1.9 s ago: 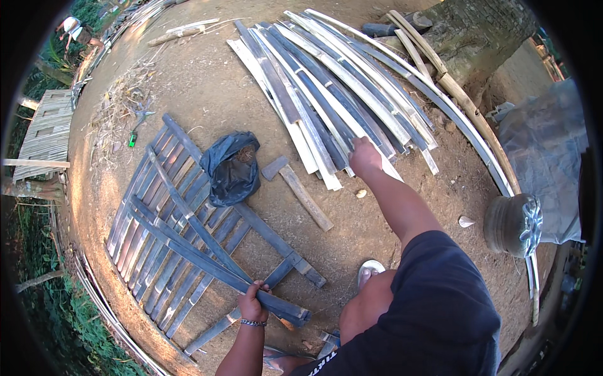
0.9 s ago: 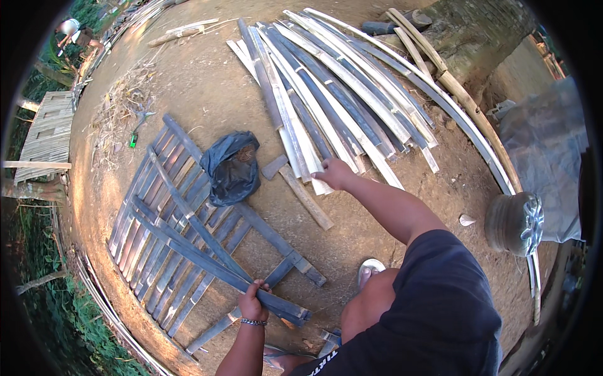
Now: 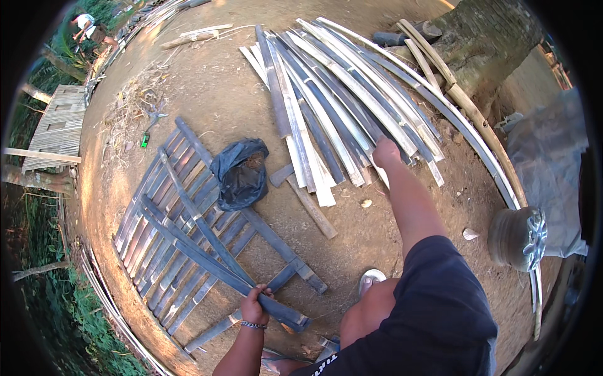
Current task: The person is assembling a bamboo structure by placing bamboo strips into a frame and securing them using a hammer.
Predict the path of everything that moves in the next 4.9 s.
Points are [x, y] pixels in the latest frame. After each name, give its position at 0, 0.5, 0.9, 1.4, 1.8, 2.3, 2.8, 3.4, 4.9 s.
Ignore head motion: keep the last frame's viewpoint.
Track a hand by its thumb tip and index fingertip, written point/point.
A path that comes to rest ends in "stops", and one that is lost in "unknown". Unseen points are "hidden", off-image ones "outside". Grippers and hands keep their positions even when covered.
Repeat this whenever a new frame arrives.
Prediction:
dark bamboo strip: [196, 218] [193, 230] [175, 237] [145, 203] [126, 209] [254, 276] [223, 283] [210, 298] [218, 294]
wide dark bamboo strip: [207, 258] [196, 268] [162, 268] [117, 227] [100, 234] [173, 275] [153, 291] [165, 290] [160, 284]
slim dark bamboo strip: [199, 259] [189, 270] [160, 275] [116, 238] [104, 251] [174, 284] [155, 298] [164, 297] [158, 295]
blue-gray bamboo slat: [344, 96] [325, 99] [341, 132] [334, 173] stops
left hand: [257, 287]/[261, 287] [245, 299]/[246, 300] [243, 310]/[238, 310] [209, 298]/[205, 298] [186, 322]/[181, 316] [237, 354]/[231, 342] [224, 352]/[218, 342] [231, 357]/[225, 346] [231, 359]/[225, 349]
right hand: [376, 149]/[377, 143] [348, 144]/[356, 137] [375, 213]/[380, 205] [283, 227]/[272, 205] [143, 227]/[117, 205] [252, 231]/[236, 232] [248, 268]/[233, 258] [219, 299]/[207, 289] [228, 291]/[219, 287]

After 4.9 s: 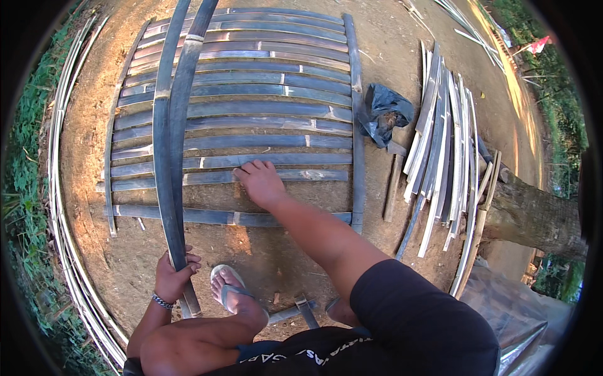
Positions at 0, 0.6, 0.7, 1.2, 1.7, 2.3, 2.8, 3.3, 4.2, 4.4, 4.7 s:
dark bamboo strip: [226, 177] [223, 176] [210, 167] stops
wide dark bamboo strip: [179, 108] [178, 117] [194, 116] [208, 79] [222, 81] [216, 74] [145, 190] [175, 205] [213, 195] [215, 192] [210, 189]
slim dark bamboo strip: [161, 118] [165, 128] [179, 125] [193, 92] [201, 92] [91, 178] [88, 245] [84, 261] [88, 257] [84, 249] [86, 245]
left hand: [193, 267]/[188, 248] [198, 263]/[194, 245] [204, 262]/[200, 243] [210, 257]/[206, 238] [213, 255]/[208, 236] [165, 234]/[151, 217] [129, 253]/[115, 246] [116, 259]/[110, 254] [124, 259]/[113, 256] [126, 257]/[116, 253] [129, 256]/[119, 251]
right hand: [247, 184]/[238, 171] [253, 184]/[252, 166] [235, 184]/[236, 165] [197, 165]/[195, 157] [205, 155]/[206, 142] [177, 77]/[197, 50] [175, 208]/[162, 172] [191, 216]/[178, 189] [256, 198]/[249, 180] stops

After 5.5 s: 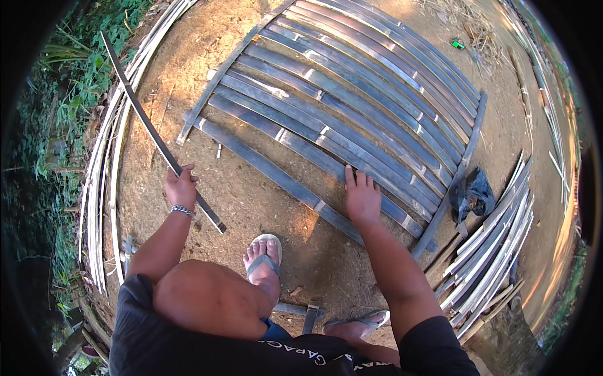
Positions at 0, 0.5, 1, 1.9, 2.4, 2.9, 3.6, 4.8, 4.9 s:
wide dark bamboo strip: [313, 154] [328, 171] [312, 165] [324, 167] stops
slim dark bamboo strip: [153, 132] [152, 130] [156, 123] [170, 124] [229, 112] [275, 152] [255, 131] [304, 182] [299, 182]
left hand: [186, 171]/[184, 162] [184, 170]/[175, 158] [190, 170]/[183, 157] [204, 165]/[196, 151] [203, 117]/[227, 101] [242, 136]/[251, 138] [232, 108]/[231, 100] [261, 164]/[274, 153] [263, 168]/[275, 157]
right hand: [349, 187]/[350, 167] [343, 193]/[338, 172] [343, 195]/[334, 174] [302, 193]/[306, 167] [322, 215]/[322, 184] [378, 231]/[382, 213] [350, 237]/[357, 221] [348, 220]/[348, 203] [350, 223]/[350, 206]

